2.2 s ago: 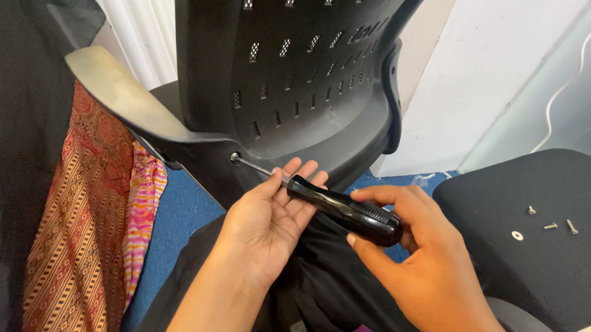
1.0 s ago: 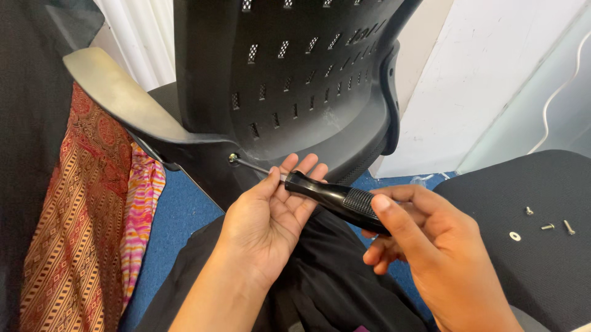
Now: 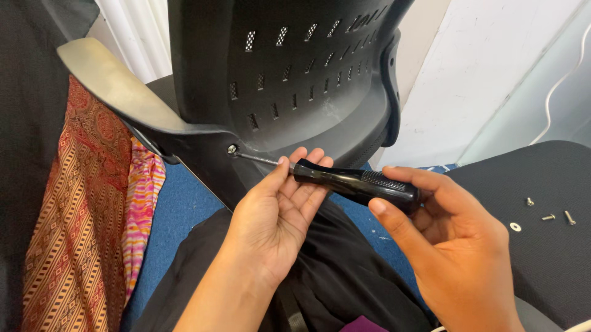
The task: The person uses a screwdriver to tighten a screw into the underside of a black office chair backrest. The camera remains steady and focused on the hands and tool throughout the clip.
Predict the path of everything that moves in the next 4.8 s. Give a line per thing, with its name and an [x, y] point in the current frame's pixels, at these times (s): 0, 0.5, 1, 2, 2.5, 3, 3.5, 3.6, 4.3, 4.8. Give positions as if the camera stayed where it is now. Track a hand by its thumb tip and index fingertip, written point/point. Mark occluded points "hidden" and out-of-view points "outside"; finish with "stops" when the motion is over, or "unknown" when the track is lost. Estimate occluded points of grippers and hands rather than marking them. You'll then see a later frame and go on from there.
black-handled screwdriver: [338, 180] [335, 179] [329, 191] [331, 183] [332, 180] [334, 174] stops
left hand: [279, 160]/[302, 155] [275, 157]/[301, 151] [276, 162]/[300, 173] [271, 159]/[291, 168] [272, 159]/[291, 156] [277, 150]/[294, 156] [276, 152]/[295, 151] [275, 153]/[294, 151] [274, 154]/[294, 154] [273, 149]/[298, 151]
right hand: [382, 208]/[390, 174] [375, 208]/[382, 174] [363, 226]/[372, 193] [359, 212]/[367, 173] [386, 183]/[375, 188] [373, 212]/[368, 174] [381, 174]/[380, 176] [375, 179]/[374, 176] [399, 168]/[386, 185] [370, 208]/[369, 169]

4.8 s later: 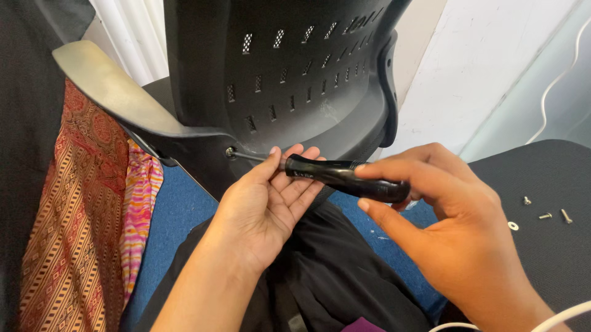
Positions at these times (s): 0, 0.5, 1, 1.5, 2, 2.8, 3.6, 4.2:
black-handled screwdriver: [331, 174] [330, 185] [331, 188] [328, 193] [327, 197] [330, 190] stops
left hand: [271, 151]/[295, 153] [269, 149]/[299, 152] [274, 151]/[302, 156] [273, 160]/[303, 148] [268, 161]/[292, 158] [270, 165]/[284, 167] [269, 159]/[287, 166] [268, 161]/[290, 154]
right hand: [367, 208]/[366, 169] [370, 205]/[367, 192] [364, 223]/[362, 176] [352, 212]/[356, 199] [350, 214]/[360, 189] [355, 225]/[353, 180] [350, 226]/[355, 184] [352, 214]/[351, 194]

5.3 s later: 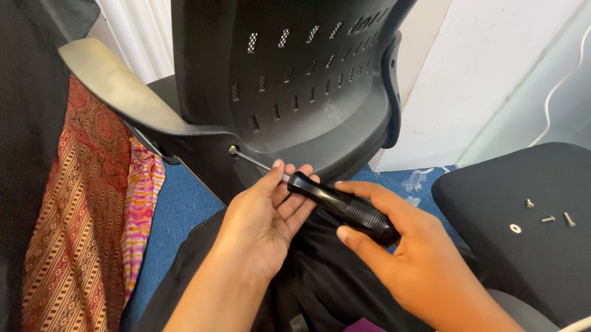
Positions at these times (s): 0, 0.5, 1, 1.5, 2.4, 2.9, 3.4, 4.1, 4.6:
black-handled screwdriver: [329, 199] [328, 204] [332, 191] [334, 179] [334, 174] [336, 172] [333, 182] [326, 202] [330, 191]
left hand: [276, 160]/[295, 169] [268, 165]/[293, 161] [276, 163]/[287, 168] [272, 157]/[292, 149] [275, 152]/[296, 152] [281, 151]/[299, 156] [278, 157]/[300, 156] [268, 159]/[291, 157] [272, 163]/[292, 156]
right hand: [343, 234]/[343, 190] [348, 211]/[341, 218] [345, 227]/[350, 180] [364, 197]/[367, 177] [373, 188]/[378, 174] [365, 207]/[373, 164] [365, 218]/[368, 174] [370, 192]/[362, 191] [352, 222]/[355, 183]

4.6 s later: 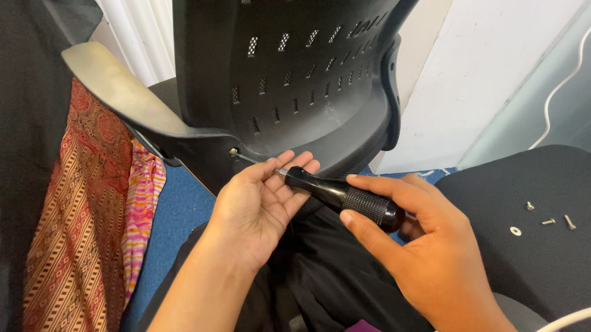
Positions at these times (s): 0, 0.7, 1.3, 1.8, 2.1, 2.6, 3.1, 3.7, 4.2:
black-handled screwdriver: [328, 192] [321, 194] [331, 192] [326, 211] [325, 212] [325, 212] [323, 211] [327, 202] [330, 196]
left hand: [270, 163]/[290, 156] [261, 156]/[285, 147] [273, 160]/[290, 166] [273, 172]/[293, 171] [272, 173]/[294, 172] [275, 172]/[295, 172] [271, 169]/[295, 170] [269, 168]/[286, 160] [273, 162]/[292, 167]
right hand: [350, 222]/[352, 184] [342, 215]/[347, 191] [350, 217]/[359, 174] [346, 227]/[345, 208] [344, 230]/[346, 211] [341, 232]/[342, 212] [342, 224]/[343, 209] [339, 214]/[351, 181] [343, 223]/[352, 188]

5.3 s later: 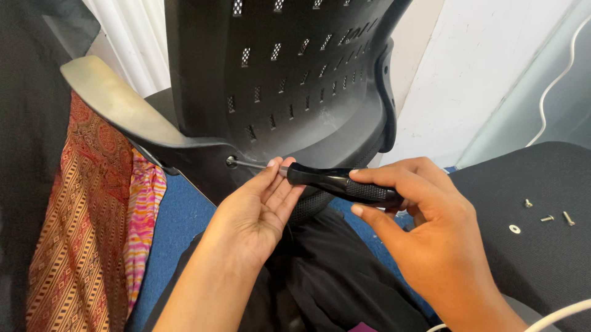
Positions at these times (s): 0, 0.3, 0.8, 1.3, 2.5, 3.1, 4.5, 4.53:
black-handled screwdriver: [331, 180] [332, 176] [329, 168] [325, 177] [316, 186] [312, 182] [316, 171] [316, 170]
left hand: [270, 165]/[279, 164] [271, 162]/[278, 160] [268, 157]/[273, 157] [264, 157]/[268, 156] [254, 161]/[269, 153] stops
right hand: [356, 210]/[358, 172] [377, 170]/[370, 161] [359, 190]/[359, 155] [363, 164]/[362, 176] [347, 207]/[358, 188] [342, 204]/[360, 166] [353, 203]/[349, 158] [356, 204]/[348, 161]

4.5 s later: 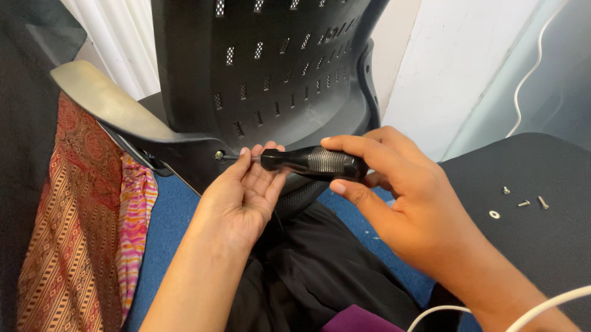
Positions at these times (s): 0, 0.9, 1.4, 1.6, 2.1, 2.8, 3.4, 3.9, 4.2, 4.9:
black-handled screwdriver: [301, 161] [303, 162] [303, 183] [304, 183] [299, 179] [307, 175] [305, 192] [304, 182] [299, 192] [307, 185]
left hand: [241, 153]/[257, 149] [246, 152]/[259, 148] [245, 161]/[264, 151] [246, 162]/[263, 151] [248, 156]/[269, 149] [258, 158]/[269, 165] [251, 166]/[266, 154] [251, 159]/[270, 152] [248, 162]/[272, 151] [256, 163]/[273, 159]
right hand: [337, 188]/[328, 148] [322, 181]/[322, 146] [335, 166]/[325, 183] [333, 170]/[321, 200] [313, 211]/[316, 160] [320, 200]/[316, 168] [327, 179]/[317, 206] [316, 208]/[337, 174] [324, 184]/[327, 200] [320, 217]/[336, 176]

